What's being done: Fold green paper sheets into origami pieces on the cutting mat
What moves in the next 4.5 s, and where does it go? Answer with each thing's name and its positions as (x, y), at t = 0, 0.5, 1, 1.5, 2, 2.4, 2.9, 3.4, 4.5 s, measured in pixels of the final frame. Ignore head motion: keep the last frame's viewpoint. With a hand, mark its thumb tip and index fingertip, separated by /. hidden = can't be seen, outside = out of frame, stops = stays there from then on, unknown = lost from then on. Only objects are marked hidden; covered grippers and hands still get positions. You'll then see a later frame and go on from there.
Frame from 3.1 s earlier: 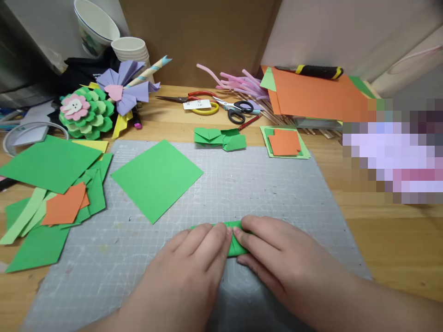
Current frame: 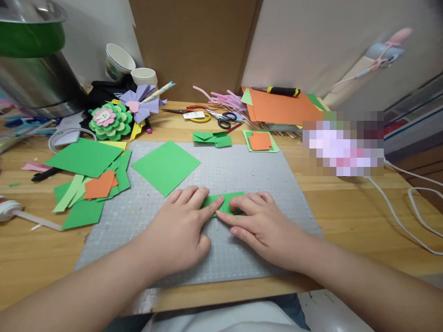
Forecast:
folded green paper strip: (221, 205) (213, 208) (214, 205) (221, 207) (223, 206) (223, 205) (220, 205) (226, 198) (241, 217)
left hand: (202, 229)/(223, 199) (200, 228)/(224, 206) (198, 225)/(219, 212) (197, 226)/(225, 202) (197, 223)/(225, 201) (200, 224)/(226, 200) (217, 229)/(223, 219) (217, 201)/(223, 206) (240, 200)/(227, 217)
right hand: (233, 225)/(219, 218) (224, 227)/(213, 222) (214, 235)/(206, 230) (243, 223)/(228, 218) (252, 214)/(238, 218) (254, 208)/(259, 228) (231, 213)/(223, 204) (243, 202)/(236, 179) (231, 204)/(235, 224)

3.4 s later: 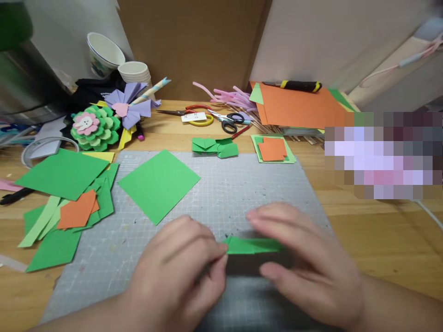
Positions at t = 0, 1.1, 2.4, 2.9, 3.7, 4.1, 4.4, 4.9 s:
folded green paper strip: (232, 245) (255, 282) (251, 297) (252, 284) (249, 288) (252, 263) (259, 250) (259, 249)
left hand: (219, 251)/(228, 259) (253, 260)/(233, 279) (246, 264)/(214, 283) (241, 253)/(221, 278) (249, 268)/(226, 284) (246, 255)/(230, 281) (243, 257)/(224, 276) (231, 253)/(208, 273)
right hand: (258, 262)/(248, 227) (240, 262)/(244, 281) (232, 291)/(241, 298) (235, 250)/(248, 277) (234, 267)/(244, 288) (236, 241)/(245, 265) (242, 229)/(252, 253) (244, 227)/(250, 253)

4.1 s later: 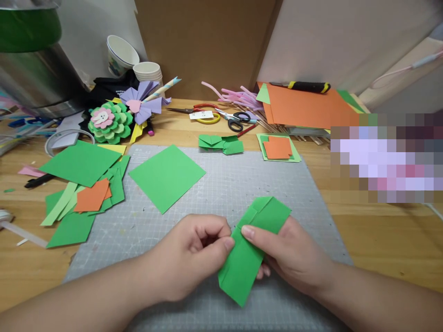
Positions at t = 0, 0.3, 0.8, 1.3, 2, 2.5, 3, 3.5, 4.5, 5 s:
folded green paper strip: (253, 248) (260, 237) (260, 235) (241, 221) (231, 241) (231, 248) (233, 248) (232, 252) (236, 258) (240, 265)
left hand: (248, 239)/(231, 262) (245, 241)/(226, 259) (234, 237)/(211, 255) (219, 226)/(211, 231) (220, 232)/(216, 239) (226, 236)/(220, 252) (225, 227)/(215, 246) (227, 234)/(216, 254) (230, 239)/(217, 256) (231, 242)/(220, 259)
right hand: (239, 228)/(246, 252) (244, 218)/(253, 242) (246, 216)/(252, 241) (273, 194)/(270, 180) (236, 232)/(226, 231) (235, 239)/(230, 248) (235, 235)/(229, 249) (235, 237)/(251, 259) (235, 247)/(250, 260) (236, 246)/(255, 263)

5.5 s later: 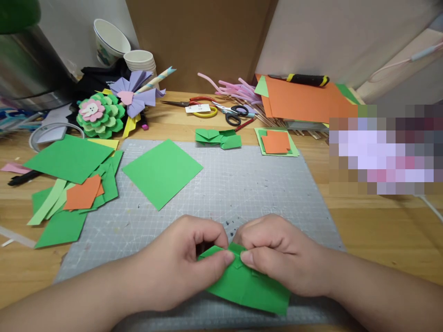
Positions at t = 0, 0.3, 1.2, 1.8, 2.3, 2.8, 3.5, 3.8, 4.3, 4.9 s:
folded green paper strip: (242, 279) (248, 291) (221, 226) (226, 211) (232, 203) (235, 211) (237, 203) (238, 207) stops
left hand: (232, 255)/(218, 271) (231, 259)/(217, 273) (229, 219)/(228, 228) (228, 228)/(227, 227) (228, 221)/(217, 217) (228, 225)/(216, 222) (226, 217)/(219, 223) (229, 219)/(218, 229) (230, 221)/(218, 237) (229, 224)/(219, 242)
right hand: (241, 255)/(270, 270) (240, 256)/(275, 269) (233, 219)/(240, 242) (232, 223)/(232, 235) (235, 216)/(226, 232) (233, 226)/(224, 237) (236, 217)/(227, 236) (235, 225)/(229, 238) (232, 221)/(228, 237) (233, 224)/(231, 240)

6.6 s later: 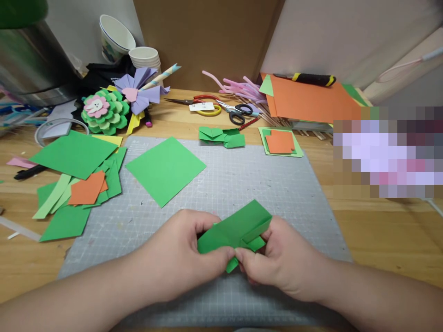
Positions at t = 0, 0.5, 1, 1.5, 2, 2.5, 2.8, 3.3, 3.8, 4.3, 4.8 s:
folded green paper strip: (235, 233) (229, 224) (220, 231) (216, 229) (230, 243) (232, 240) (231, 247) (231, 252) (233, 254) (229, 252) (233, 270)
left hand: (232, 251)/(229, 258) (229, 251)/(245, 268) (235, 243)/(244, 248) (235, 234)/(244, 239) (228, 216)/(210, 223) (229, 229)/(227, 220) (229, 233)/(226, 236) (227, 235)/(224, 239) (227, 240)/(224, 245) (231, 224)/(223, 238) (234, 246)/(225, 253)
right hand: (236, 262)/(246, 261) (231, 249)/(235, 251) (228, 241)/(238, 242) (232, 240)/(244, 242) (245, 225)/(256, 232) (239, 234)/(251, 243) (239, 226)/(247, 247) (238, 231)/(245, 250) (239, 240)/(250, 255) (235, 230)/(240, 240) (251, 224)/(247, 244)

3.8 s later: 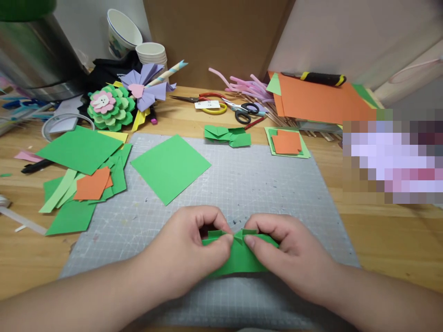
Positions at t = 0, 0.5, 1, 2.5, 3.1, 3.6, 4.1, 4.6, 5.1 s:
folded green paper strip: (239, 255) (235, 252) (240, 270) (260, 240) (264, 230) (264, 225) (269, 229) (270, 232) (270, 234)
left hand: (234, 240)/(230, 245) (238, 224)/(229, 238) (241, 246)/(232, 253) (240, 219)/(226, 226) (254, 238)/(237, 235) (242, 228)/(232, 234) (243, 220)/(243, 228) (252, 232)/(237, 230) (253, 231)/(239, 239)
right hand: (245, 240)/(256, 256) (242, 230)/(246, 240) (259, 225)/(254, 245) (247, 232)/(238, 230) (246, 212)/(248, 224) (244, 219)/(244, 231) (251, 215)/(245, 229) (243, 220)/(245, 238) (246, 221)/(247, 255)

